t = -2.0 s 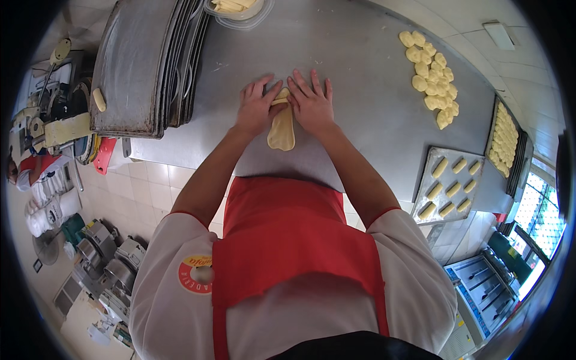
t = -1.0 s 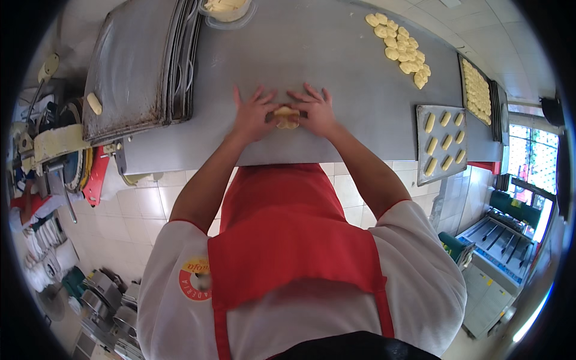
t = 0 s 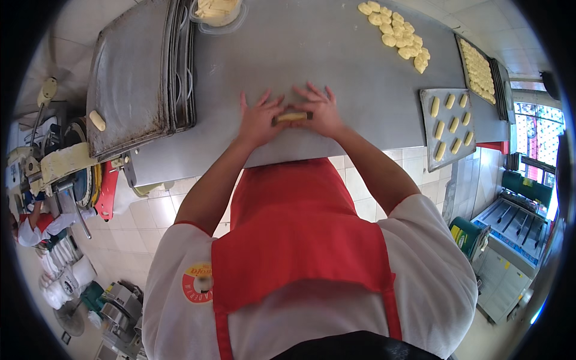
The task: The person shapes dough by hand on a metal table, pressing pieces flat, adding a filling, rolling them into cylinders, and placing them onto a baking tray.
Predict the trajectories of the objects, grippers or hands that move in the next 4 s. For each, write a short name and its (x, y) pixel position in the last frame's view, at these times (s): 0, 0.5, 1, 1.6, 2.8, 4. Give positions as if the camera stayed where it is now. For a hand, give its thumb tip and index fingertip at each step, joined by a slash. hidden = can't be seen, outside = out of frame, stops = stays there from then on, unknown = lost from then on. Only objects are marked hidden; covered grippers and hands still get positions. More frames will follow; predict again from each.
pale yellow dough piece: (292, 116) (291, 118) (293, 121) (291, 127) (116, 105) (115, 107)
left hand: (288, 124)/(287, 102) (285, 125)/(284, 102) (288, 129)/(287, 109) (282, 136)/(267, 120) (110, 202)/(105, 168) (352, 62)/(354, 80)
right hand: (294, 125)/(292, 103) (293, 132)/(291, 108) (294, 131)/(292, 108) (301, 132)/(309, 113) (136, 108)/(124, 100) (367, 86)/(370, 83)

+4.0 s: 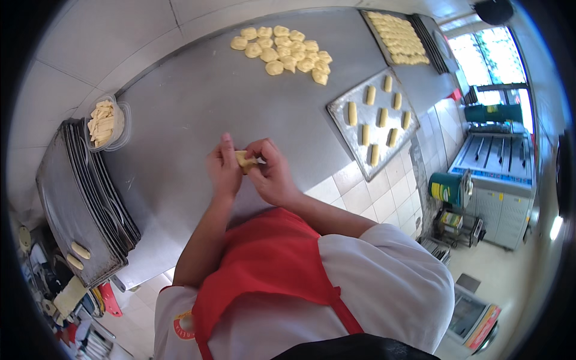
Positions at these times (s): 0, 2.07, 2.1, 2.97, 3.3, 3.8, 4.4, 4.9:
pale yellow dough piece: (246, 161) (197, 191) (197, 191) (197, 195) (206, 192) (206, 192) (206, 193) (211, 194)
left hand: (228, 137)/(241, 148) (109, 137)/(108, 120) (108, 137)/(106, 121) (161, 176)/(149, 168) (198, 180)/(191, 168) (200, 190)/(192, 176) (203, 196)/(196, 181) (206, 202)/(199, 186)
right hand: (249, 159)/(251, 154) (260, 130)/(249, 123) (255, 128)/(243, 120) (195, 175)/(188, 163) (204, 175)/(195, 165) (207, 185)/(199, 174) (211, 192)/(202, 182) (217, 197)/(208, 185)

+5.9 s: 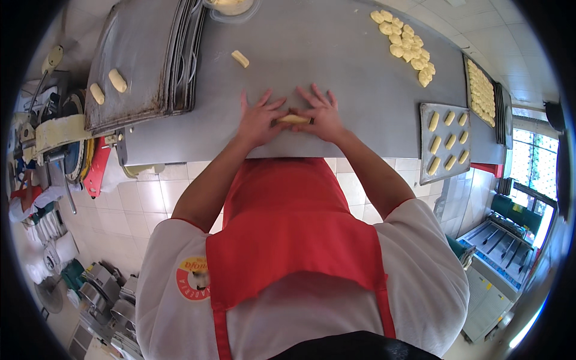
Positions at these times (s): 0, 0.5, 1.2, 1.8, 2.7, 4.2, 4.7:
pale yellow dough piece: (293, 119) (293, 121) (289, 123) (117, 49) (139, 71) stops
pale yellow dough piece: hidden hidden hidden hidden hidden (352, 42) (291, 93)
left hand: (286, 123)/(287, 105) (288, 129)/(286, 112) (279, 131)/(266, 115) (43, 178)/(24, 135) (150, 112)/(162, 73) (253, 95)/(262, 91) (285, 136)/(288, 115)
right hand: (293, 128)/(292, 103) (294, 131)/(292, 111) (307, 128)/(312, 112) (124, 75)/(120, 48) (329, 55)/(339, 40) (334, 97)/(330, 92) (307, 133)/(302, 108)

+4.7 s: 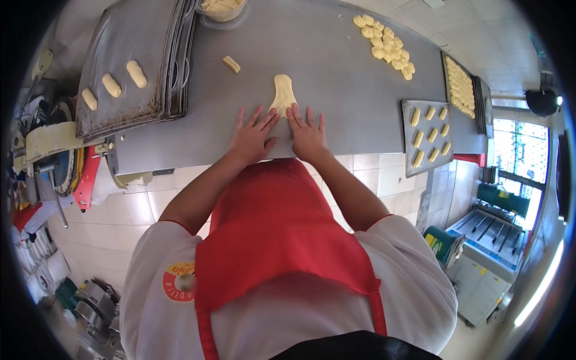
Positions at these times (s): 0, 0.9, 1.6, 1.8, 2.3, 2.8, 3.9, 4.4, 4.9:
pale yellow dough piece: (283, 96) (285, 99) (284, 106) (285, 107) (280, 106) (281, 106) (283, 115) (284, 117) (282, 119)
cheese filling stick: (230, 66) (269, 74) (251, 61) stops
cheese filling stick: (233, 62) (270, 77) (282, 94) hidden hidden hidden hidden hidden hidden
left hand: (277, 137)/(279, 117) (261, 77)/(263, 73) (276, 100)/(276, 88) (278, 104)/(278, 90) (275, 108)/(277, 90) (276, 112)/(277, 95) (278, 120)/(277, 104) (280, 125)/(278, 107) (269, 129)/(263, 108)
right hand: (297, 135)/(292, 111) (280, 78)/(278, 74) (288, 100)/(288, 87) (290, 103)/(290, 90) (287, 110)/(285, 97) (285, 113)/(285, 99) (285, 124)/(285, 103) (285, 126)/(282, 106) (294, 128)/(300, 112)

